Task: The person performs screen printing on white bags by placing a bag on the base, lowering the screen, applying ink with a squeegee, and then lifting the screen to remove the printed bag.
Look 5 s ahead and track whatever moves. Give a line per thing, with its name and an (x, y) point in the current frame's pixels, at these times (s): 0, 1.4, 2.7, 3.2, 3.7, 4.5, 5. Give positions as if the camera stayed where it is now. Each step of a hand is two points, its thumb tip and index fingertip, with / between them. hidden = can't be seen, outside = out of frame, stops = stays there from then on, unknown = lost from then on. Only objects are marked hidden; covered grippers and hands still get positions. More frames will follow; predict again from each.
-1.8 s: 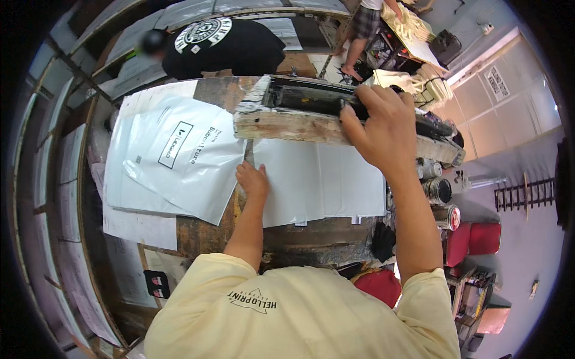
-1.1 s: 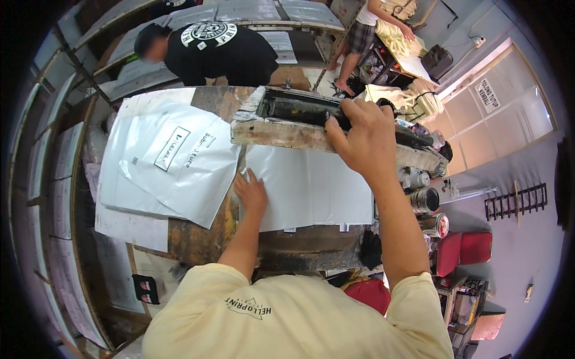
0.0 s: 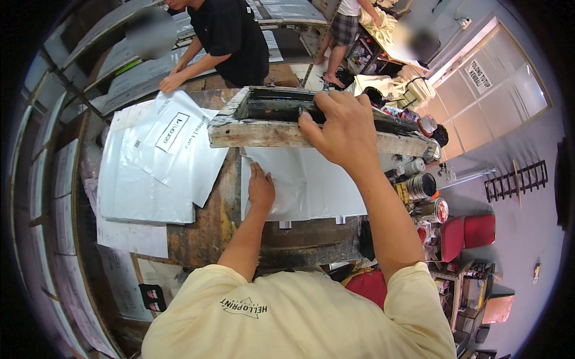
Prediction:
wooden screen printing frame: (322, 120) (316, 120) (297, 165) (300, 160) (313, 145) (311, 98) (313, 129)
black squeegee: (332, 114) (331, 101) (298, 125) (306, 178) (331, 150) (332, 78) (333, 111)
white plastic bag: (304, 178) (302, 185) (302, 185) (302, 185) (302, 185) (303, 161) (300, 177)
left hand: (269, 175)/(254, 163) (294, 204)/(271, 175) (254, 247)/(234, 218) (253, 234)/(240, 215) (274, 213)/(249, 190) (248, 219)/(245, 211) (250, 201)/(246, 200)
right hand: (302, 116)/(320, 110) (301, 100)/(321, 81) (283, 129)/(286, 121) (288, 185)/(294, 175) (305, 152)/(317, 143) (306, 73)/(327, 77) (303, 109)/(318, 99)

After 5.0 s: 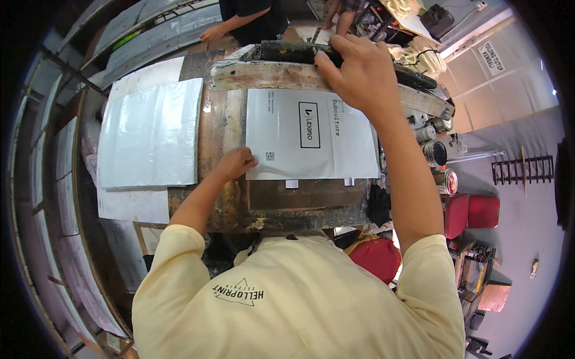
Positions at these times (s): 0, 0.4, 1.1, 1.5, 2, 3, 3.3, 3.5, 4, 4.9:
wooden screen printing frame: (328, 77) (334, 73) (338, 57) (317, 110) (307, 121) (311, 115) (324, 95) (330, 84) (326, 43) (319, 52)
black squeegee: (350, 59) (350, 64) (357, 39) (329, 150) (312, 180) (319, 150) (339, 104) (349, 85) (348, 26) (342, 42)
white plastic bag: (311, 131) (313, 129) (224, 121) (228, 16) (228, 16) (228, 16) (228, 16) (228, 16) hidden hidden
white plastic bag: hidden hidden (312, 149) (312, 149) (312, 149) (312, 149) (312, 149) (312, 149) (318, 107) (185, 130)
left hand: (257, 160)/(252, 159) (246, 147)/(244, 143) (212, 98)/(200, 80) (268, 173)/(245, 146) (265, 198)/(243, 169) (260, 190)/(244, 170) (257, 130)/(237, 105) (252, 153)/(247, 145) (266, 149)/(260, 148) (122, 121)/(126, 119)
right hand: (318, 55)/(334, 48) (317, 58)/(334, 50) (329, 34)/(346, 24) (308, 153)/(313, 128) (297, 193)/(298, 178) (299, 156)/(305, 144) (317, 111)/(329, 99) (320, 77)/(332, 70) (323, 24)/(339, 26) (330, 43)/(342, 37)

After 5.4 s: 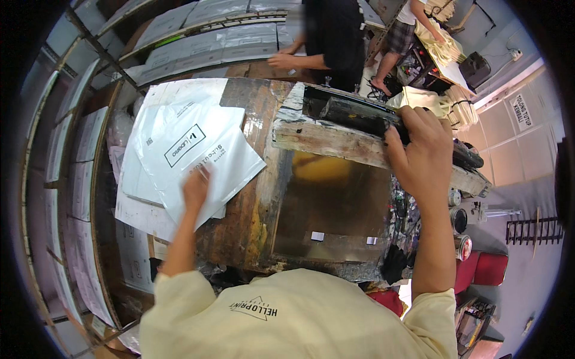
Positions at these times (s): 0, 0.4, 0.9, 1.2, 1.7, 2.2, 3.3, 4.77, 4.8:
wooden screen printing frame: (373, 135) (373, 139) (373, 148) (379, 146) (377, 148) (378, 150) (390, 158) (357, 150) (356, 149)
black squeegee: (401, 127) (396, 134) (395, 142) (398, 142) (399, 141) (401, 145) (404, 153) (395, 130) (394, 129)
white plastic bag: (183, 157) (183, 157) (183, 157) (183, 157) (183, 157) (173, 159) (171, 144) (335, 185) (335, 185)
left hand: (206, 171)/(203, 172) (272, 243)/(265, 235) (261, 199)/(255, 194) (250, 167)/(243, 160) (235, 164)/(216, 159) (212, 156)/(207, 152) (187, 136)/(182, 134) (412, 190)/(405, 177) (412, 191)/(405, 178)
right hand: (389, 130)/(405, 126) (386, 135)/(400, 125) (376, 141)/(394, 137) (378, 140)/(395, 132) (377, 140)/(395, 136) (374, 140)/(393, 133) (369, 146)/(387, 138) (383, 133)/(395, 126) (382, 133)/(395, 126)

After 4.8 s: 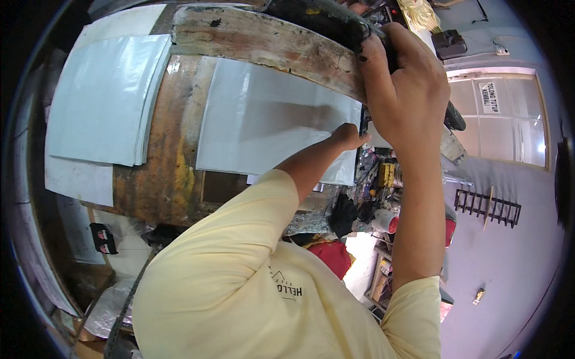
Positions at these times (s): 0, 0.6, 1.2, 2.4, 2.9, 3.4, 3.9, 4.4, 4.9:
wooden screen printing frame: (319, 58) (346, 81) (350, 92) (355, 87) (353, 86) (349, 90) (354, 106) (384, 104) (405, 110)
black squeegee: (382, 40) (387, 66) (390, 72) (332, 40) (330, 35) (324, 44) (326, 54) (382, 57) (395, 63)
white plastic bag: (279, 122) (287, 120) (286, 123) (306, 136) (310, 139) (311, 142) (314, 154) (332, 139) (308, 141)
left hand: (367, 139)/(360, 124) (232, 102)/(206, 87) (231, 94)/(224, 83) (276, 116)/(274, 93) (279, 116)/(278, 94) (276, 118)/(276, 96) (281, 122)/(282, 100) (291, 118)/(293, 97) (296, 126)/(299, 107)
right hand: (366, 39)/(381, 40) (346, 50)/(369, 40) (350, 47)/(371, 48) (276, 27)/(298, 8) (280, 10)/outside (274, 24)/(300, 1) (286, 36)/(306, 21) (333, 50)/(333, 50) (369, 39)/(358, 43)

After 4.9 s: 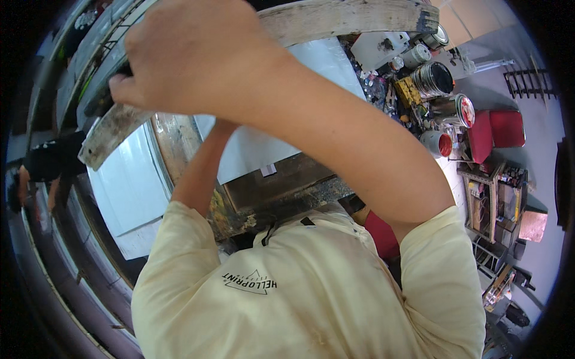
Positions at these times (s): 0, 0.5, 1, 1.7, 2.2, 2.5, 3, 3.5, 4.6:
wooden screen printing frame: (270, 31) (204, 67) (218, 72) (255, 93) (265, 93) (261, 92) (256, 91) (223, 84) (173, 28)
black squeegee: (193, 22) (184, 35) (226, 44) (289, 156) (257, 83) (243, 40) (257, 77) (247, 79) outside
white plastic bag: (283, 112) (264, 119) (264, 119) (264, 119) (264, 119) (264, 119) (264, 119) (264, 119) (263, 104)
left hand: (274, 103)/(269, 84) (321, 182)/(305, 140) (179, 195)/(190, 123) (208, 185)/(244, 175) (214, 194)/(248, 187) (212, 199)/(247, 191) (209, 202)/(242, 188) (152, 184)/(181, 151) (216, 159)/(212, 160)
right hand: (122, 75)/(149, 59) (118, 77)/(163, 41) (166, 87)/(175, 26) (277, 174)/(272, 158) (244, 100)/(238, 86) (225, 54)/(226, 45) (239, 91)/(241, 80) (209, 95)/(224, 71) (110, 16)/outside

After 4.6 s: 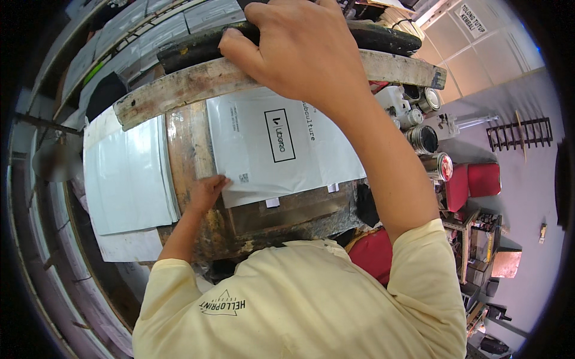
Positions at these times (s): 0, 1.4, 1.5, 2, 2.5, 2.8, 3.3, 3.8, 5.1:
wooden screen printing frame: (279, 72) (237, 82) (248, 81) (274, 131) (280, 132) (280, 131) (280, 132) (283, 125) (246, 68)
black squeegee: (292, 34) (273, 50) (286, 48) (303, 174) (289, 172) (274, 97) (279, 113) (302, 145) (275, 36)
white plastic bag: (283, 144) (141, 180) (131, 178) (131, 178) (131, 178) (131, 178) (131, 178) (131, 178) hidden
white plastic bag: hidden (289, 153) (289, 153) (289, 153) (289, 153) (289, 153) (289, 153) (289, 153) (237, 164)
left hand: (227, 182)/(222, 182) (105, 163)/(97, 148) (155, 153)/(139, 142) (238, 208)/(216, 186) (249, 223)/(222, 196) (247, 229)/(221, 201) (242, 226)/(227, 207) (214, 179)/(194, 156) (151, 191)/(153, 183)
right hand: (235, 27)/(270, 36) (264, 57)/(279, 37) (266, 55)/(283, 33) (284, 179)/(286, 161) (278, 186)/(271, 170) (258, 106)/(257, 96) (258, 121)/(263, 111) (272, 152)/(284, 136) (256, 42)/(277, 32)

